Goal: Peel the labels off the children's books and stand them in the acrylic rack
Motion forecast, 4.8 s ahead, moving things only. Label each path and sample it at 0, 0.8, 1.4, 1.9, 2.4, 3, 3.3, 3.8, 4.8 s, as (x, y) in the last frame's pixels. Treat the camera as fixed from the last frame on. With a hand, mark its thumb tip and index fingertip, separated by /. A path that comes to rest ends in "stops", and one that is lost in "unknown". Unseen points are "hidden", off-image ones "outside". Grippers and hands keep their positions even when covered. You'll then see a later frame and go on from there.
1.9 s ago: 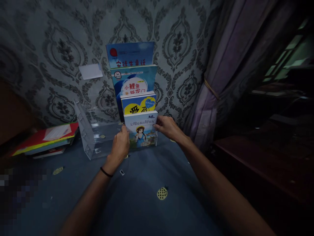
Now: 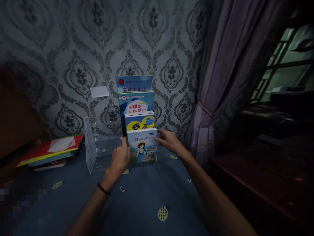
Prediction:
glossy brown book with a white barcode strip: (8, 214) (8, 214) (11, 209) (16, 214) (103, 228) (127, 220) (143, 216) (147, 218) (145, 220)
left hand: (129, 147)/(128, 140) (71, 185)/(75, 176) (4, 205)/outside (11, 203)/(5, 199) (85, 217)/(81, 202) (102, 221)/(100, 209) (125, 215)/(122, 207) (135, 221)/(132, 193) (132, 221)/(130, 188)
right hand: (156, 139)/(155, 133) (157, 145)/(162, 133) unknown

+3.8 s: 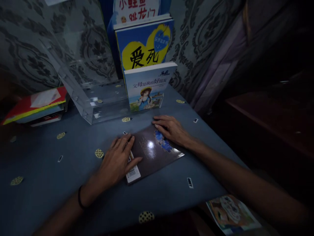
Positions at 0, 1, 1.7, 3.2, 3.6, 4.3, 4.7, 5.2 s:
glossy brown book with a white barcode strip: (151, 151) (150, 152) (147, 153) (151, 161) (148, 168) (144, 169) (147, 169) (120, 173)
left hand: (141, 157)/(136, 137) (138, 156)/(134, 134) (131, 173)/(127, 143) (119, 169)/(133, 158) (113, 160)/(124, 149) (115, 166)/(121, 153) (132, 172)/(120, 150) (112, 150)/(117, 139)
right hand: (155, 126)/(150, 124) (155, 142)/(150, 130) (156, 143)/(150, 130) (167, 187)/(159, 177) (149, 206)/(138, 195) (126, 151)/(118, 143) (141, 138)/(137, 134) (148, 142)/(141, 142)

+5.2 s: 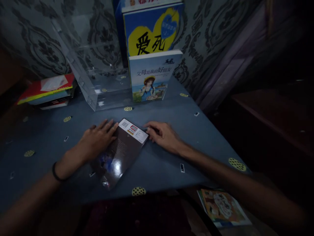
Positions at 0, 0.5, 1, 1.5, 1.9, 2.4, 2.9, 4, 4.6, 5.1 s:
glossy brown book with a white barcode strip: (119, 152) (117, 144) (126, 142) (128, 142) (127, 142) (125, 142) (123, 143) stops
left hand: (114, 134)/(118, 125) (143, 148)/(136, 141) (145, 141)/(140, 138) (142, 139)/(138, 138) (144, 140)/(141, 138) (144, 139)/(141, 141) (141, 140)/(138, 143) stops
right hand: (148, 129)/(141, 129) (144, 128)/(137, 128) (148, 128)/(141, 129) (149, 128)/(142, 130) (149, 140)/(149, 139) (148, 137)/(149, 141) (150, 140)/(148, 141) (148, 139)/(143, 140) (149, 141)/(149, 143) (150, 141)/(151, 141)

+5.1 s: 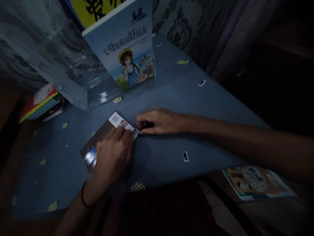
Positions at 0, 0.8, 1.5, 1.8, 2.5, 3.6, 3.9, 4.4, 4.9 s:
left hand: (131, 134)/(130, 138) (130, 144)/(136, 133) (124, 153)/(129, 142) (123, 155)/(131, 142) (91, 153)/(97, 141) (122, 162)/(120, 153) (122, 162)/(121, 153) (116, 162)/(120, 154) (114, 160)/(118, 156)
right hand: (140, 132)/(142, 132) (147, 137)/(137, 134) (149, 138)/(139, 135) (147, 140)/(136, 135) (137, 146)/(131, 135) (117, 140)/(112, 138) (123, 147)/(116, 144) (127, 155)/(117, 149) (125, 156)/(116, 151)

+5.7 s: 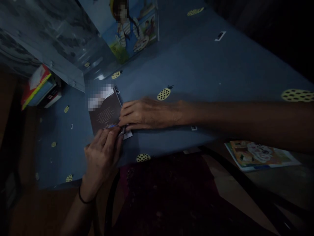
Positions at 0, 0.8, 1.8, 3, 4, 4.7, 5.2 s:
right hand: (125, 129)/(121, 127) (136, 130)/(126, 137) (136, 126)/(123, 133) (138, 123)/(125, 135) (139, 125)/(123, 137) (141, 128)/(135, 141) (143, 126)/(139, 140)

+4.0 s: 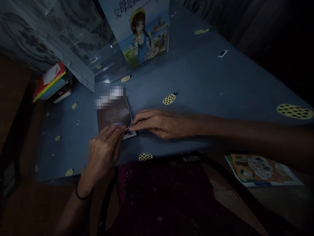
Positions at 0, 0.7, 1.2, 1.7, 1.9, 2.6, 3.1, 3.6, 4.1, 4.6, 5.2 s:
glossy brown book with a white barcode strip: (114, 116) (114, 116) (114, 117) (114, 118) (113, 117) (111, 118) (114, 121) (112, 121) (113, 120) (111, 122) (105, 111)
left hand: (123, 134)/(128, 129) (123, 134)/(128, 130) (126, 135)/(129, 130) (124, 141)/(133, 132) (125, 143)/(133, 133) (119, 137)/(129, 130) (120, 100)/(124, 92) (103, 113)/(100, 105) (103, 115)/(102, 107) (97, 113)/(97, 108) (90, 109)/(87, 103)
right hand: (145, 125)/(129, 134) (146, 128)/(139, 140) (148, 126)/(144, 139) (144, 125)/(133, 134) (144, 128)/(133, 134) (145, 134)/(133, 135) (150, 140)/(132, 138) (122, 136)/(119, 135) (111, 128)/(112, 111) (114, 129)/(113, 111) (119, 126)/(119, 105)

